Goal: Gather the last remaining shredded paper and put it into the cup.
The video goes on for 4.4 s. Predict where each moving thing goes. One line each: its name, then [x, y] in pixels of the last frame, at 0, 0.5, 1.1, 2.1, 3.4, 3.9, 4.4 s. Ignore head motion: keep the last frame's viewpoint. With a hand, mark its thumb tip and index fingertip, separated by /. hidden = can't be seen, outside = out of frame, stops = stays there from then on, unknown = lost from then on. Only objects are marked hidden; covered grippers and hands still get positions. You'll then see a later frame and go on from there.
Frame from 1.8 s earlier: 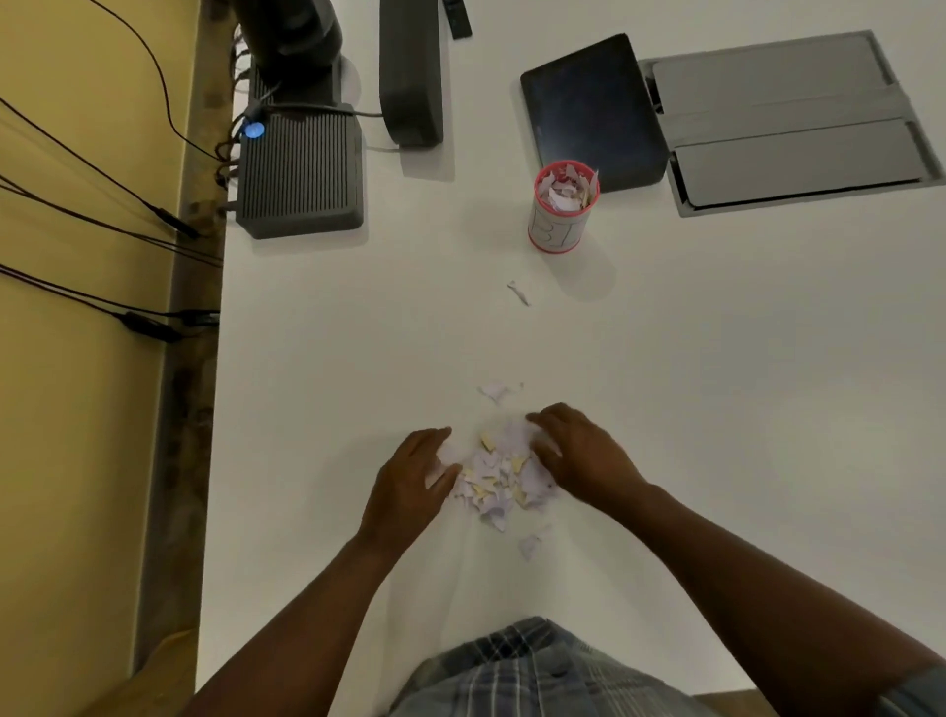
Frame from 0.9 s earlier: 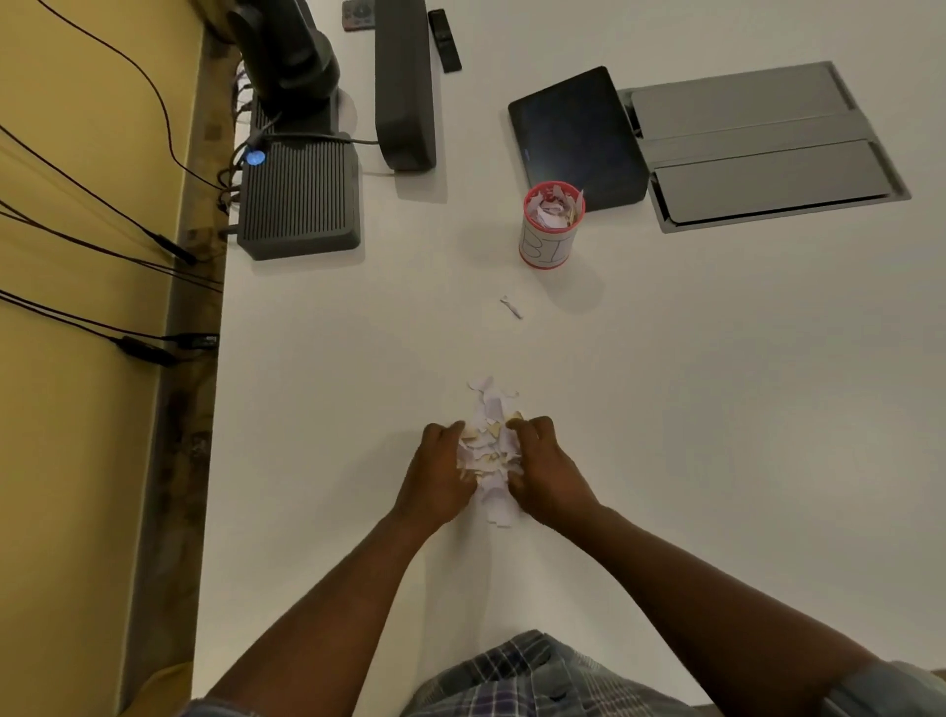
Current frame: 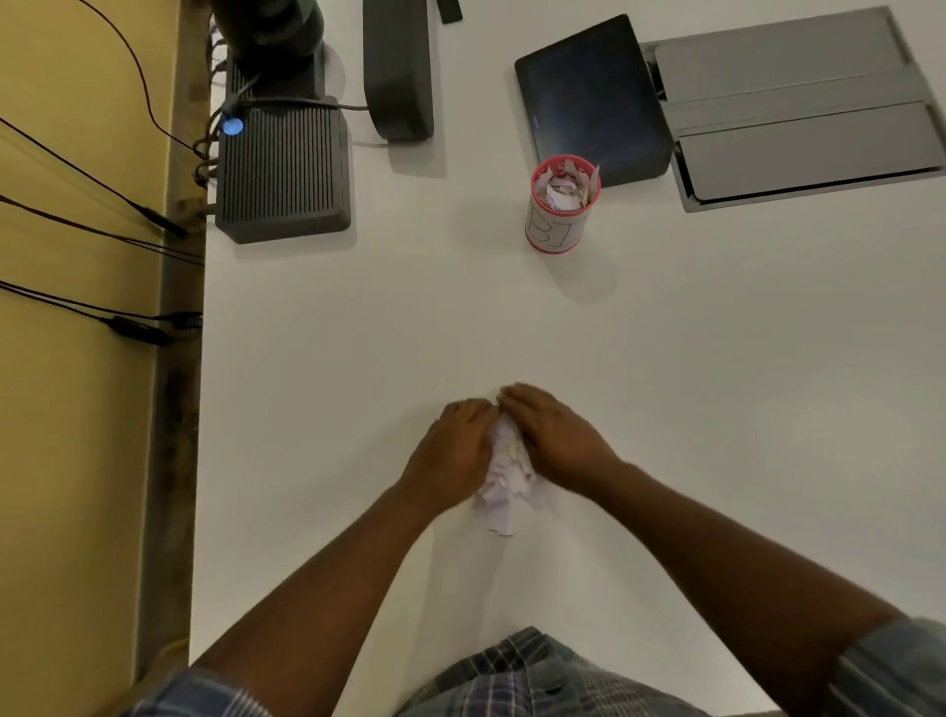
shredded paper scraps: [506, 466] [507, 491] [487, 486] [561, 166] [573, 177] [555, 189] [509, 481]
left hand: [487, 435]/[496, 406] [473, 562]/[422, 461] [486, 494]/[489, 472] [549, 168]/[537, 152] [571, 178]/[564, 175] [550, 193]/[546, 183] [480, 251]/[497, 230]
right hand: [522, 430]/[503, 394] [538, 553]/[574, 448] [518, 498]/[510, 484] [593, 148]/[587, 168] [566, 176]/[579, 158] [559, 196]/[567, 184] [622, 156]/[608, 154]

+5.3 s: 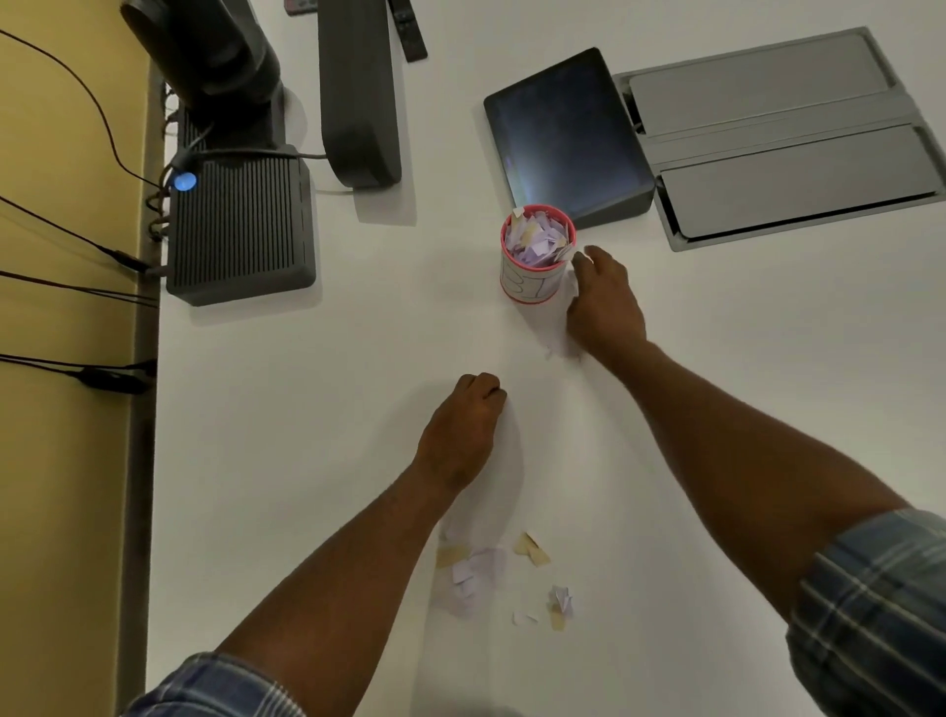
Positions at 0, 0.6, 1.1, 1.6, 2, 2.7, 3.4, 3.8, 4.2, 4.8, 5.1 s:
shredded paper scraps: [495, 574] [501, 584] [502, 606] [495, 576] [499, 582] [467, 581] [451, 570] [448, 571] [469, 587] [413, 546] [417, 495]
left hand: [484, 406]/[494, 396] [460, 528]/[474, 501] [462, 658]/[412, 574] [498, 607]/[468, 530] [487, 599]/[493, 509] [456, 581]/[463, 575] [435, 576]/[436, 572] [457, 597]/[429, 530] [455, 616]/[461, 579] [416, 560]/[418, 551] [422, 509]/[421, 503]
right hand: [574, 296]/[576, 258] [526, 461]/[511, 435] [564, 644]/[599, 537] [518, 595]/[511, 553] [508, 639]/[518, 522] [486, 597]/[479, 580] [555, 567]/[543, 546] [487, 602]/[512, 521] [497, 661]/[486, 627] [558, 535]/[541, 531] [549, 476]/[543, 470]

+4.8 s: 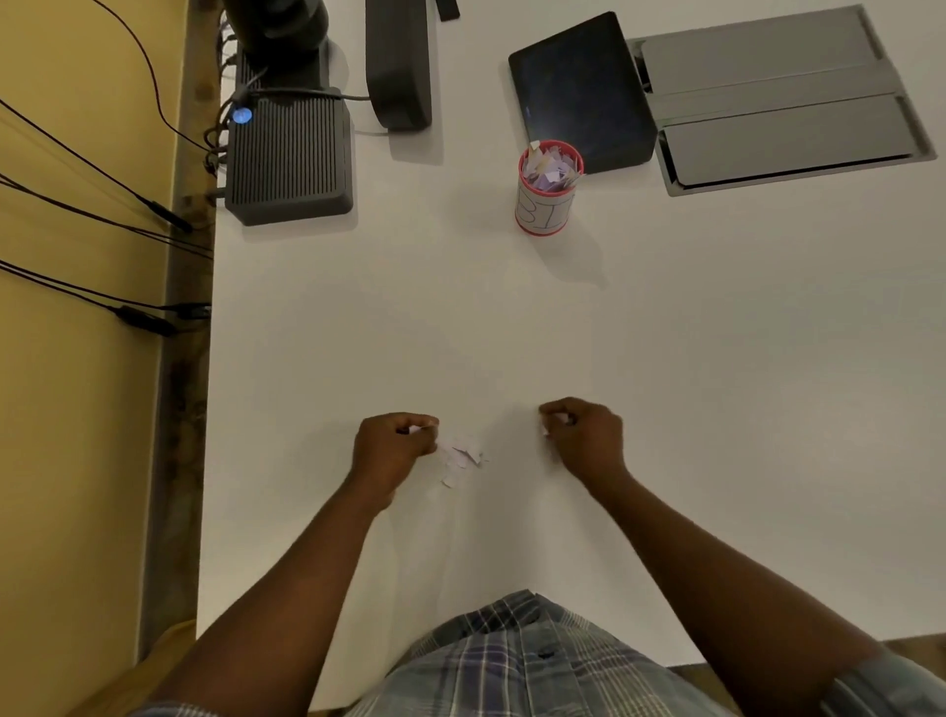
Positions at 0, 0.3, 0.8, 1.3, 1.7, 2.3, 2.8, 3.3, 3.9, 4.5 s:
shredded paper scraps: [429, 433] [435, 389] [515, 171] [562, 155] [552, 167] [550, 178] [546, 170] [463, 451] stops
left hand: [433, 434]/[436, 424] [441, 390]/[440, 383] [518, 172]/[516, 172] [561, 150]/[551, 151] [545, 173]/[548, 144] [544, 173]/[544, 167] [535, 156]/[543, 143] [536, 168]/[536, 156] [476, 237]/[490, 223] [442, 436]/[445, 414]
right hand: [554, 419]/[539, 414] [549, 367]/[544, 360] [588, 172]/[588, 165] [566, 146]/[572, 141] [549, 169]/[557, 149] [554, 164]/[559, 156] [556, 170]/[557, 149] [541, 174]/[543, 158] [620, 193]/[603, 192] [519, 384]/[510, 368]

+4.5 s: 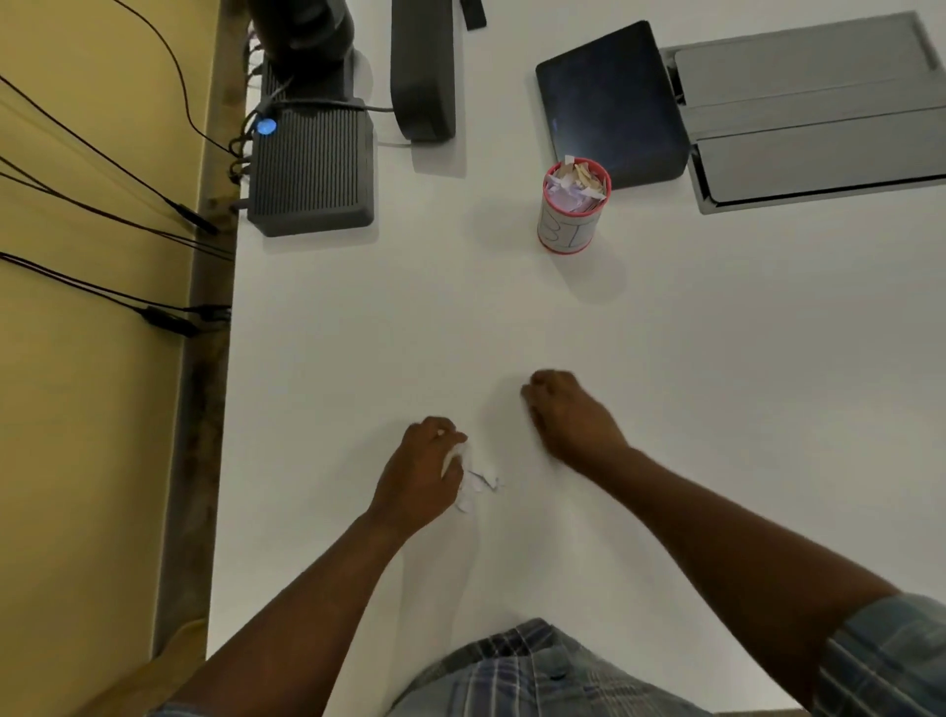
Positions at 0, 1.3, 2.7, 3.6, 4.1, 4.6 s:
shredded paper scraps: [473, 479] [572, 466] [590, 463] [612, 431] [599, 448] [587, 447]
left hand: [458, 459]/[462, 435] [457, 508]/[462, 514] [480, 490]/[479, 502] [460, 459]/[459, 448] [463, 484]/[470, 482] [461, 487]/[472, 495]
right hand: [539, 408]/[529, 389] [574, 469]/[563, 464] [595, 465]/[580, 454] [608, 444]/[611, 443] [592, 461]/[595, 462] [580, 459]/[582, 459]

